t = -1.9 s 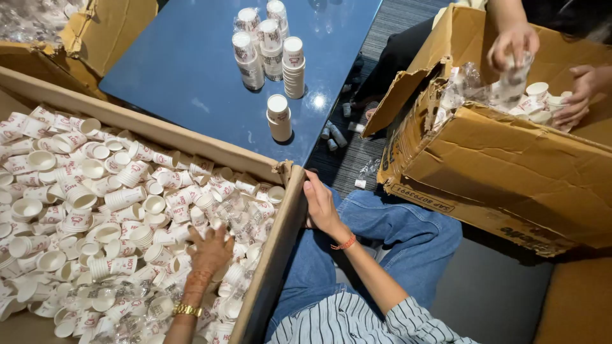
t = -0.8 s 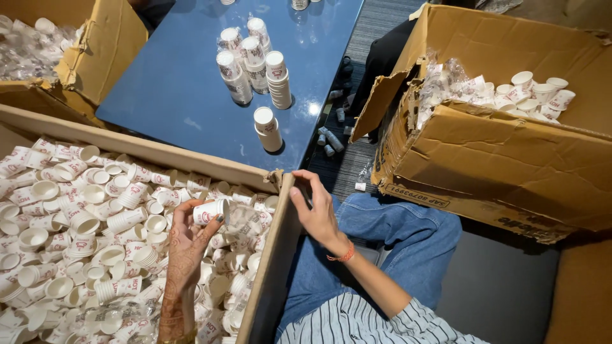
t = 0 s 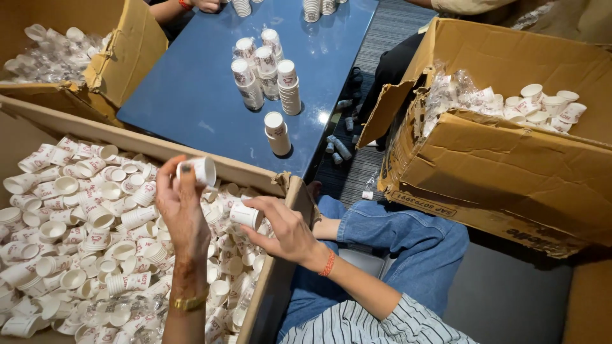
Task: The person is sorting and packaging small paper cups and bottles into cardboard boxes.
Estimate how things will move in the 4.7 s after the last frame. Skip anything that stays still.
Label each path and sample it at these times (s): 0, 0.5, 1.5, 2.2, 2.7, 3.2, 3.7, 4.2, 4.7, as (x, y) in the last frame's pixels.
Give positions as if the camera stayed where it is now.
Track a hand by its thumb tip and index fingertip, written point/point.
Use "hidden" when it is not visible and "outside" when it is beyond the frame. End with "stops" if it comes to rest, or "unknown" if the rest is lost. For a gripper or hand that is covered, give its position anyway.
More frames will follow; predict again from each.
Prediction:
white paper cup with red print: (197, 172) (279, 120) (278, 129) (278, 129) hidden hidden hidden hidden hidden
white paper cup with red print: (246, 216) (248, 225) (252, 204) (200, 198) (277, 125) (287, 127) (285, 138) (287, 107) (293, 114)
white paper cup with red print: hidden hidden hidden (243, 202) (265, 236) (260, 248) hidden hidden hidden
stack of white paper cups: (277, 135) (277, 135) (277, 135) (277, 135) (277, 135) (277, 135) (277, 135) (287, 120) (294, 127)
left hand: (189, 170)/(184, 159) (288, 119)/(283, 101) (233, 198)/(251, 192) (205, 200)/(190, 190) (279, 131)/(271, 102) (297, 134)/(285, 116) (267, 189)/(241, 158) (248, 248)/(233, 245) (259, 232)/(223, 218)
right hand: (245, 228)/(249, 201) (244, 236)/(247, 210) (253, 205)/(261, 187) (248, 223)/(260, 200) (267, 239)/(263, 235) (266, 244)/(260, 241) (287, 173)/(313, 147) (281, 142)/(300, 119) (326, 236)/(325, 226)

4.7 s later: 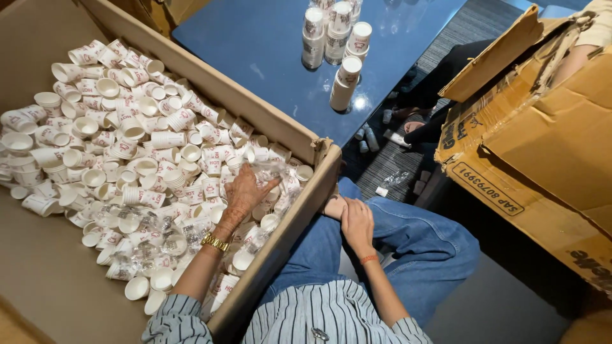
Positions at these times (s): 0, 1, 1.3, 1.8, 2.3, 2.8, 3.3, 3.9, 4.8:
clear plastic sleeve: (268, 170) (262, 136) (248, 127) (240, 136) (349, 168) (363, 198) (364, 197) (362, 193) (364, 190)
left hand: (281, 185)/(250, 163) (254, 144)/(252, 140) (244, 138)/(244, 136) (240, 160)/(221, 145) (347, 219)/(348, 172) (349, 236)/(363, 204) (345, 224)/(362, 204) (338, 222)/(359, 203) (343, 226)/(358, 205)
right hand: (345, 207)/(346, 198) (348, 198)/(348, 196) (362, 208)/(365, 200) (379, 256)/(377, 251) (356, 228)/(367, 209) (353, 238)/(359, 212) (353, 234)/(355, 220) (363, 230)/(359, 223) (357, 234)/(361, 227)

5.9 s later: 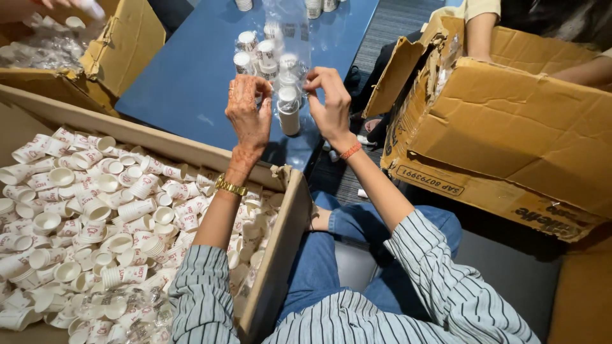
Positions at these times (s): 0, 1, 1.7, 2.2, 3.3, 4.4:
stack of white paper cups: (289, 112) (289, 112) (289, 116) (286, 117) (343, 121) (334, 155)
clear plastic sleeve: (288, 57) (284, 103) (289, 113) (286, 115) (342, 117) (338, 157)
left hand: (268, 94)/(268, 89) (276, 136)/(272, 129) (298, 122)/(279, 96) (290, 135)/(277, 112) (340, 166)/(330, 152) (344, 173)/(340, 142)
right hand: (312, 91)/(311, 84) (298, 138)/(301, 111) (289, 143)/(298, 121) (287, 139)/(295, 108) (347, 148)/(354, 132) (347, 163)/(351, 148)

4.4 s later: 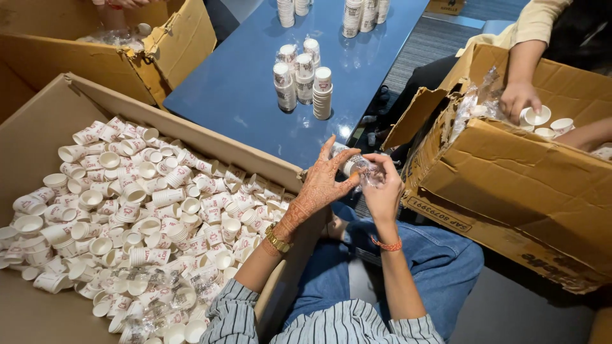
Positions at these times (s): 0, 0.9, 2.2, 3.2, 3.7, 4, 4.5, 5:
stack of white paper cups: (350, 162) (335, 154) (348, 164) (331, 64) stops
clear plastic sleeve: (354, 165) (335, 155) (348, 165) (331, 64) stops
clear plastic sleeve: hidden hidden hidden hidden (158, 292) (167, 275) (193, 250) (308, 156)
left hand: (357, 180)/(357, 150) (330, 168)/(338, 147) (333, 182)/(343, 150) (314, 167)/(313, 153) (230, 236)/(213, 226) (215, 264)/(202, 261) (193, 217)/(189, 219) (296, 184)/(289, 185)
right hand: (362, 171)/(367, 157) (340, 173)/(354, 171) (350, 172)/(351, 154) (339, 122)/(355, 106) (345, 217)/(346, 217) (344, 216)/(347, 217) (347, 218)/(346, 219) (326, 203)/(334, 183)

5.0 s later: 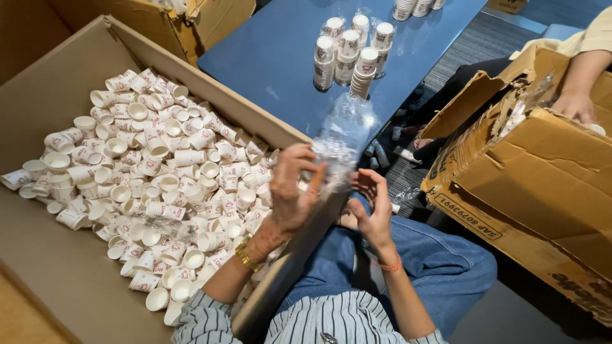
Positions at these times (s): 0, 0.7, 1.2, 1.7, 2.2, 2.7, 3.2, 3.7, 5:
clear plastic sleeve: (342, 139) (390, 138) outside (385, 1) (377, 43) (370, 57) (369, 79) (403, 98) (415, 146)
stack of white paper cups: (363, 75) (363, 75) (363, 75) (363, 75) (363, 75) (363, 75) (366, 85) (398, 102) (410, 148)
left hand: (322, 166)/(315, 166) (346, 163)/(344, 143) (360, 43)/(362, 21) (352, 58)/(354, 44) (354, 77)/(354, 50) (348, 88)/(346, 66) (350, 108)/(350, 80) (370, 111)/(376, 93) (411, 144)/(409, 122)
right hand: (349, 192)/(361, 172) (364, 166)/(368, 151) (389, 34)/(392, 21) (384, 48)/(382, 39) (378, 77)/(382, 73) (370, 98)/(374, 88) (376, 104)/(377, 100) (397, 120)/(400, 121) (429, 145)/(437, 138)

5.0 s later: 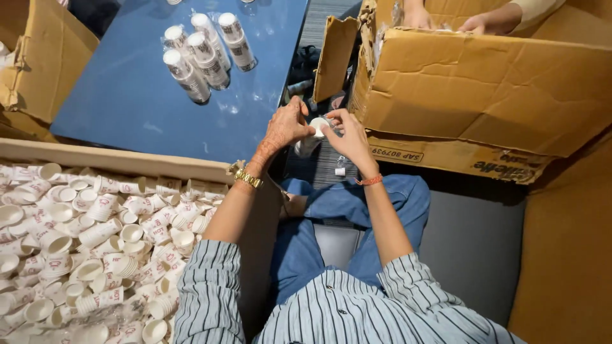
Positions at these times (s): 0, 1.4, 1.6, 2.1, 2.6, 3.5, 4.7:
clear plastic sleeve: (312, 137) (302, 155) (305, 151) (314, 144) (321, 140) (311, 129) (316, 122)
stack of white paper cups: (312, 137) (299, 155) (302, 151) (311, 143) (318, 139) (310, 128) (315, 121)
left hand: (312, 132)/(301, 113) (318, 140)/(306, 126) (309, 131)/(303, 119) (314, 147)/(311, 141) (323, 132)/(328, 140) (328, 146)/(324, 130) (334, 143)/(328, 132)
right hand: (327, 126)/(330, 117) (310, 150)/(318, 145) (318, 146)/(315, 144) (314, 141)/(312, 137) (326, 135)/(321, 126) (330, 143)/(336, 141) (325, 149)/(328, 146)

